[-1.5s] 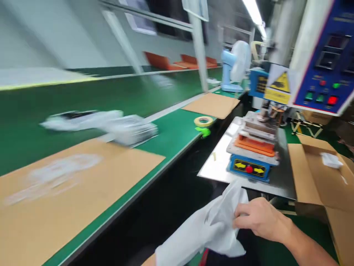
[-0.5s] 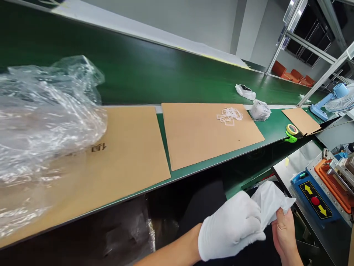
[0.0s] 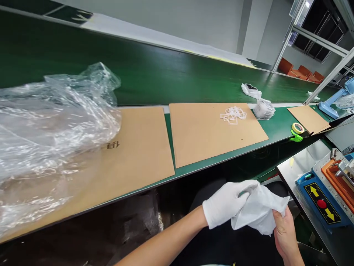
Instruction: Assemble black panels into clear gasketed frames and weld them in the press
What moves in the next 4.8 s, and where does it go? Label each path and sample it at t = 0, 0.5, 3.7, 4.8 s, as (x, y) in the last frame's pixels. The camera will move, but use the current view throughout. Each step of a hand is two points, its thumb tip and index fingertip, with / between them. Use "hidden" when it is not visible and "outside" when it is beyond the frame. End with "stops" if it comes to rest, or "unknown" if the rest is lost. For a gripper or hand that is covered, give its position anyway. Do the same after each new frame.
left hand: (248, 196)/(260, 189) (257, 211)/(257, 183) (242, 114)/(238, 114) (240, 95)/(237, 99)

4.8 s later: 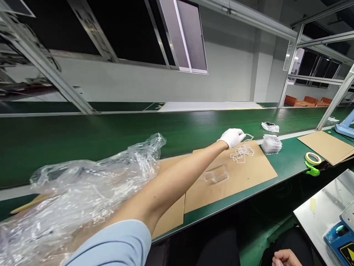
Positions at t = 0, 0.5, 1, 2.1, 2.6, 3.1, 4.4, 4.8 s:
white gasket: (247, 137) (252, 168) (266, 208) (225, 211) (217, 223) (223, 224) (229, 214) (228, 219)
left hand: (245, 136)/(243, 139) (253, 172)/(250, 176) (228, 179)/(225, 175) (224, 197)/(225, 205) (203, 207)/(206, 216) (209, 230)/(217, 218) (221, 212)/(226, 205) (228, 211)/(231, 217)

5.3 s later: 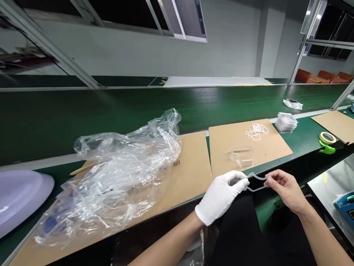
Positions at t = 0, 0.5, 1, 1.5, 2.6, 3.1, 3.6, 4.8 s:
white gasket: (256, 182) (252, 183) (252, 182) (244, 156) (241, 154) (241, 155) stops
left hand: (249, 180)/(248, 184) (244, 180)/(246, 171) (248, 174)/(249, 181) (237, 149)/(237, 154) (231, 144)/(231, 149) (231, 146)/(231, 151) (230, 145)/(230, 147) (235, 153)/(234, 147)
right hand: (267, 179)/(265, 178) (250, 182)/(246, 170) (254, 184)/(249, 176) (250, 151)/(250, 156) (245, 145)/(246, 144) (247, 151)/(249, 145) (245, 146)/(246, 145) (241, 152)/(243, 144)

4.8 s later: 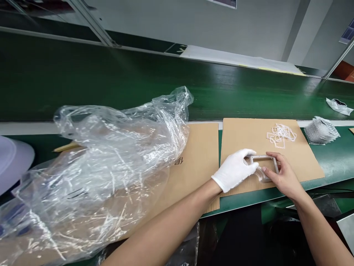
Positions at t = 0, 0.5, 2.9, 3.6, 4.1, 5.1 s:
bubble wrap sleeve: hidden hidden hidden outside outside (195, 230)
left hand: (256, 165)/(255, 155) (255, 156)/(256, 160) (350, 137)/(342, 137) outside outside (192, 235)/(193, 233)
right hand: (264, 167)/(267, 154) (273, 155)/(274, 153) (342, 254)/(322, 233) outside (335, 262)/(317, 259) outside/(280, 230)

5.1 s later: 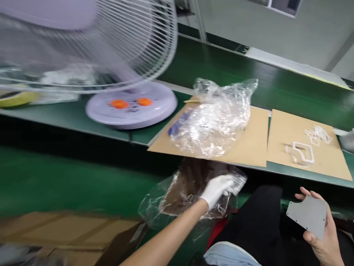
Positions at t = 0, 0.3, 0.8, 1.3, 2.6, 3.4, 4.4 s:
black panel: (309, 216) (311, 216) (309, 244) (309, 241) (302, 151) stops
left hand: (234, 182)/(233, 182) (216, 176)/(212, 177) (300, 209)/(292, 229) (298, 222)/(291, 234) (302, 149)/(302, 146) (300, 150)/(304, 148) (296, 143)/(293, 145)
right hand: (306, 231)/(308, 192) (305, 234)/(310, 195) outside/(311, 227) (308, 264)/(307, 224) (298, 164)/(307, 142) (298, 164)/(305, 143) (305, 166)/(301, 157)

